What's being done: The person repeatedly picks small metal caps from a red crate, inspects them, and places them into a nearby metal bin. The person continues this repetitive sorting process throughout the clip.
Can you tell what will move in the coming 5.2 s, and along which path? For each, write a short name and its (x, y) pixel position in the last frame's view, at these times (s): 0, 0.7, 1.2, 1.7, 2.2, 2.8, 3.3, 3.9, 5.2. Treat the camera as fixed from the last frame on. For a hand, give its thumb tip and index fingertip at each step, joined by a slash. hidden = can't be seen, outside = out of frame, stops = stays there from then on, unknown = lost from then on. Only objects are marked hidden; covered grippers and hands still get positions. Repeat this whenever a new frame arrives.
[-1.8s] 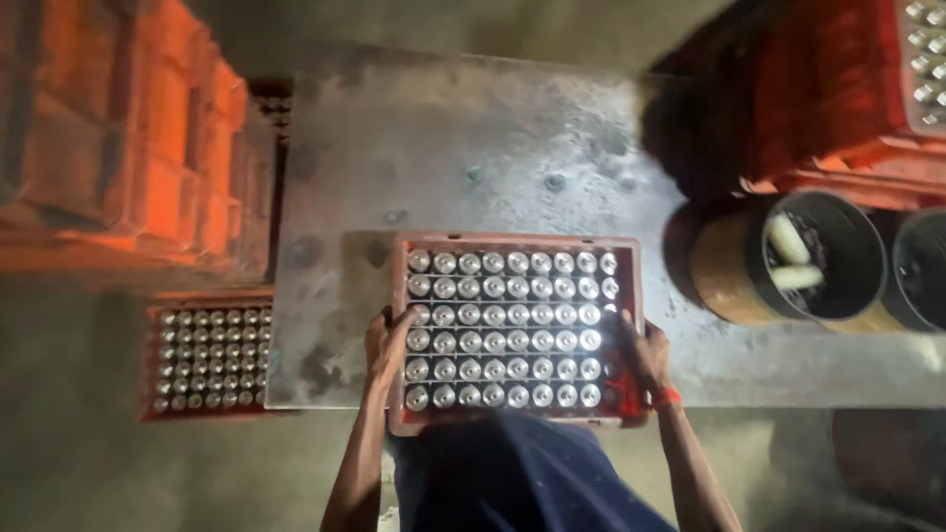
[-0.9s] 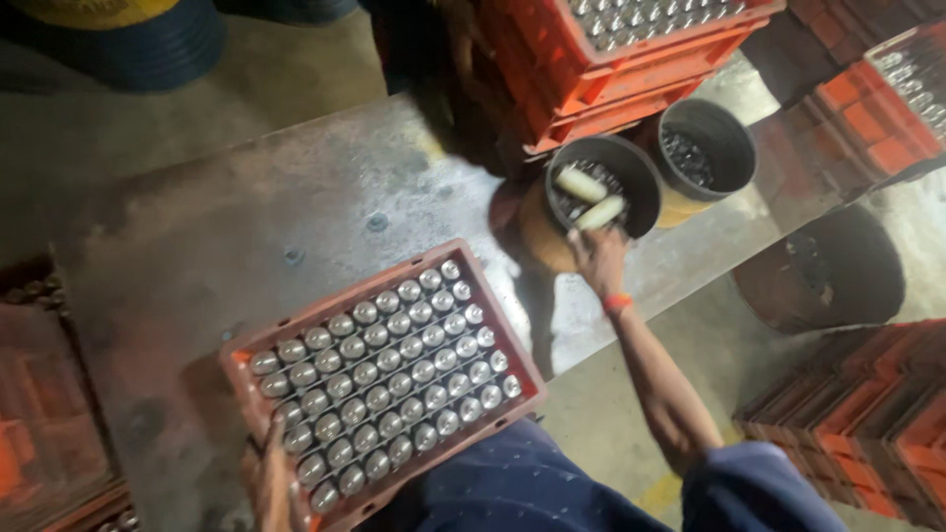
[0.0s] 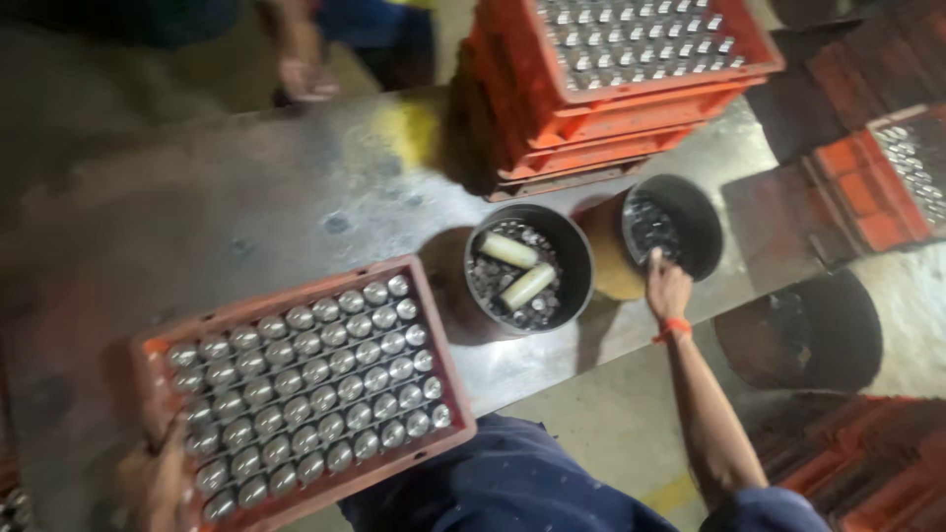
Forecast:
yellowish tin of dark caps: (658, 236) (618, 278) stops
handful of small dark caps: hidden hidden (602, 248) (608, 259) (631, 265) (387, 376) (324, 451) (244, 530) (275, 495)
left hand: (190, 410)/(176, 442) (173, 392)/(177, 411) (163, 373)/(159, 385) (156, 372)/(119, 392) (180, 370)/(175, 387) (269, 414)/(279, 405) (311, 419)/(326, 400) (206, 526)/(227, 518) (236, 484)/(265, 483)
right hand: (652, 243)/(652, 258) (574, 241)/(590, 230) (586, 219)/(580, 227) (593, 221)/(586, 229) (617, 226)/(616, 243) (373, 347)/(370, 358) (279, 452)/(278, 442) (274, 457)/(271, 452) (289, 406)/(279, 400)

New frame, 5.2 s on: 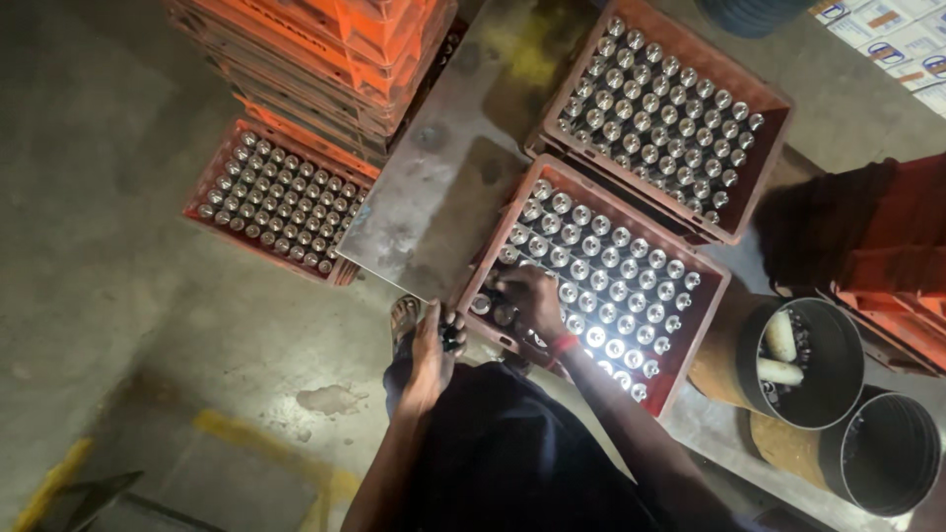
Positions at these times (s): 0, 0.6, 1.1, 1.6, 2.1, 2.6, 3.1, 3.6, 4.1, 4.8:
handful of small dark caps: (448, 332) (476, 324) (453, 322) (449, 319) (469, 319) (445, 332) (474, 322) (448, 332) (489, 335) (450, 358)
left hand: (435, 301)/(448, 318) (469, 299)/(478, 296) (443, 293)/(464, 299) (436, 299)/(457, 300) (466, 300)/(477, 292) (438, 303)/(449, 301) (474, 295)/(481, 290) (447, 306)/(464, 297) (485, 322)/(487, 312) (451, 334)/(462, 326)
right hand: (503, 286)/(501, 276) (487, 312)/(484, 307) (505, 246)/(513, 236) (526, 246)/(530, 241) (508, 259)/(506, 254) (528, 218)/(520, 206) (493, 295)/(488, 288) (530, 189)/(526, 182) (494, 334)/(493, 330) (494, 343)/(498, 318)

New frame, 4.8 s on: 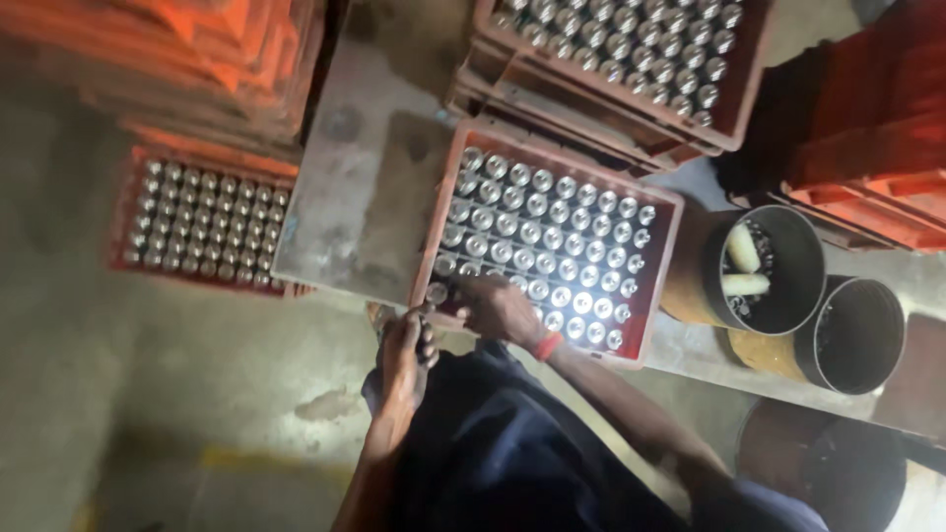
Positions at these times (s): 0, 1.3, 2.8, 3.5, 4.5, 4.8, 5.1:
handful of small dark caps: (423, 341) (425, 321) (449, 315) (490, 331) (431, 320) (442, 335) (436, 318)
left hand: (418, 318)/(428, 307) (428, 289)/(429, 281) (453, 285)/(458, 290) (489, 307)/(494, 307) (419, 305)/(430, 304) (439, 313)/(445, 317) (438, 289)/(442, 293)
right hand: (464, 316)/(462, 289) (474, 312)/(479, 276) (569, 275)/(583, 263) (831, 296)/(852, 296) (494, 322)/(490, 304) (476, 337)/(471, 318) (601, 233)/(617, 195)

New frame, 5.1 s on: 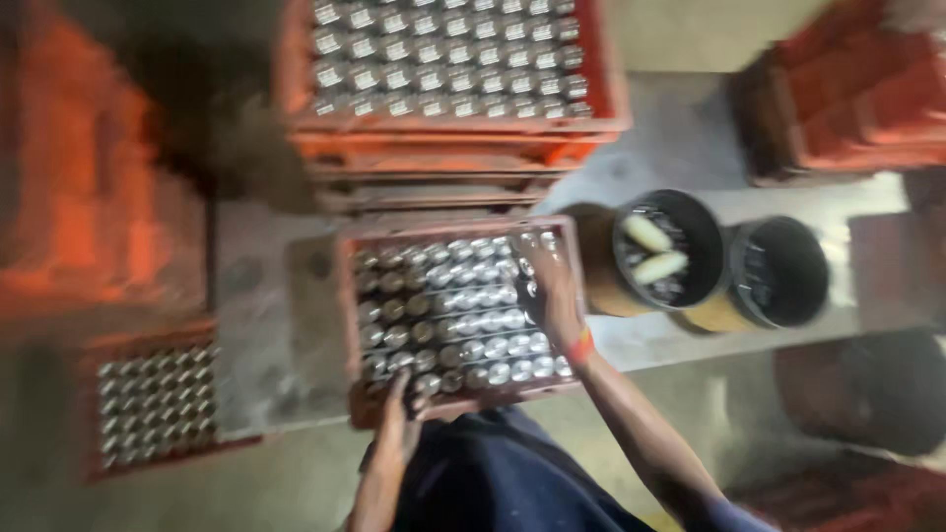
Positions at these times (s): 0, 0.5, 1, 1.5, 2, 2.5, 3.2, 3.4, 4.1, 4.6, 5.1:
cream plastic cylinder: (659, 267) (659, 267) (659, 267) (659, 267) (659, 267) (659, 267) (659, 267) (659, 267) (659, 267) (659, 267) (635, 278)
handful of small dark caps: (414, 399) (420, 382) (443, 381) (445, 384) (430, 388) (430, 389) (466, 404) (454, 419) (458, 420) (432, 428) (400, 391)
left hand: (406, 371)/(412, 373) (411, 358)/(422, 359) (437, 351)/(448, 358) (438, 354)/(447, 360) (425, 360)/(433, 366) (426, 358)/(437, 362) (460, 384)/(469, 384) (445, 394)/(454, 394) (447, 390)/(459, 384) (422, 400)/(432, 400) (411, 369)/(406, 370)
right hand: (514, 269)/(509, 234) (788, 153)/(848, 101) (619, 266)/(632, 224) (575, 320)/(581, 286) (550, 343)/(553, 309) (547, 342)/(551, 307) (497, 374)/(495, 355) (502, 395)/(486, 377) (481, 392)/(474, 379) (462, 413)/(448, 398) (638, 290)/(634, 256)

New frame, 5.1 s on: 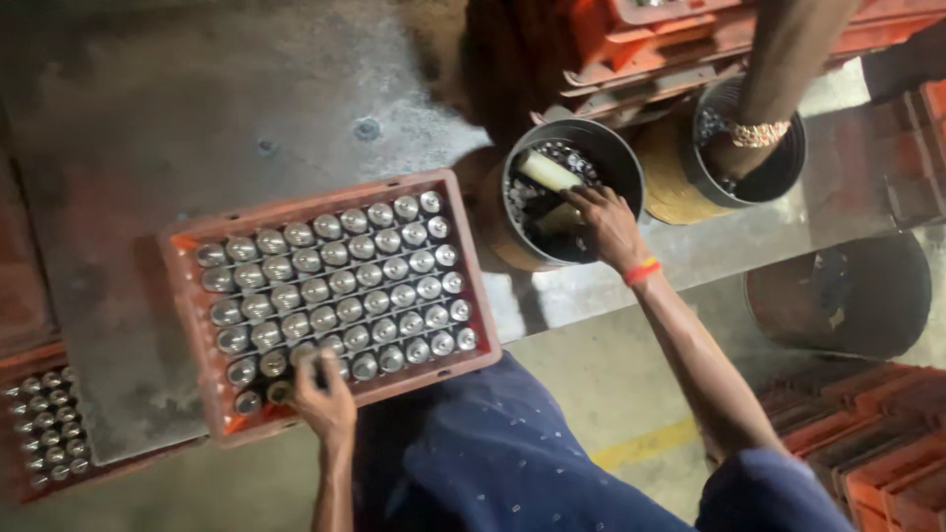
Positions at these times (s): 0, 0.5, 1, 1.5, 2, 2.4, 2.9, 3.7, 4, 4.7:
cream plastic cylinder: (562, 220) (603, 182) hidden hidden hidden hidden hidden hidden hidden hidden
handful of small dark caps: (318, 377) (280, 370) (283, 370) (277, 372) (273, 373) (278, 371) (298, 370) (345, 389) (367, 380) (373, 379)
handful of small dark caps: hidden hidden hidden hidden (697, 159) (757, 153) (650, 199) (357, 361) (374, 368) hidden
left hand: (326, 352)/(325, 352) (285, 342)/(283, 348) (287, 345)/(283, 348) (284, 348)/(280, 354) (278, 345)/(278, 350) (281, 341)/(275, 344) (306, 343)/(292, 340) (355, 360)/(374, 353) (380, 355)/(395, 351) (352, 352)/(373, 359)
right hand: (573, 231)/(565, 194) (599, 209)/(620, 171) (684, 158)/(698, 140) (667, 187)/(676, 183) (668, 145)/(666, 152) (789, 104)/(777, 109) (674, 157)/(653, 166) (299, 404)/(299, 390) (334, 377)/(324, 364) (449, 371)/(431, 352)

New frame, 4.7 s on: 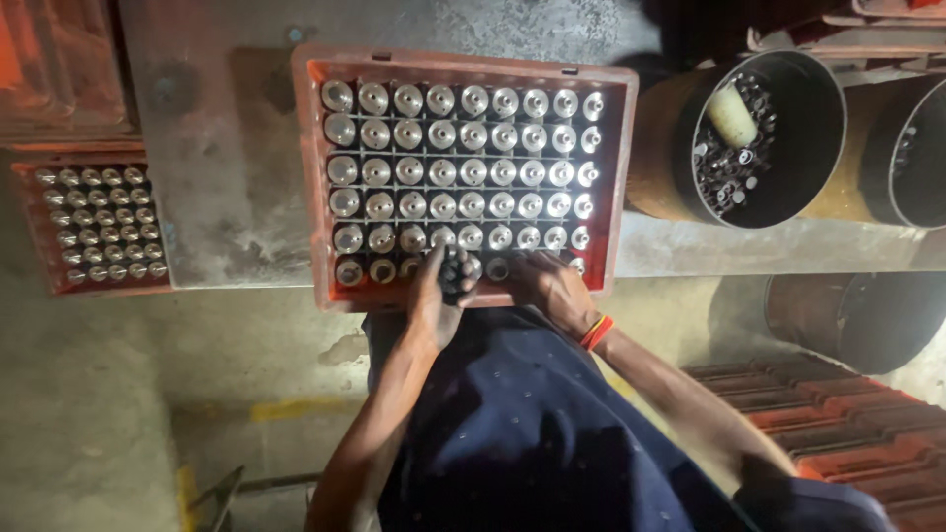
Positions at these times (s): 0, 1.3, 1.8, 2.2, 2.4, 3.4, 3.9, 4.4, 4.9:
handful of small dark caps: (454, 275) (515, 300) (486, 285) (472, 292) (432, 292) (392, 286) (436, 288) (415, 286) (433, 285)
left hand: (439, 242)/(458, 256) (524, 277)/(538, 256) (485, 252)/(494, 260) (475, 264)/(482, 265) (422, 257)/(432, 262) (368, 266)/(385, 265) (428, 259)/(437, 250) (398, 259)/(419, 243) (418, 261)/(438, 262)
right hand: (523, 287)/(510, 263) (539, 283)/(530, 268) (571, 280)/(563, 263) (509, 278)/(508, 252) (450, 246)/(452, 225) (416, 273)/(411, 231) (457, 247)/(449, 242) (442, 269)/(439, 232) (476, 267)/(481, 238)

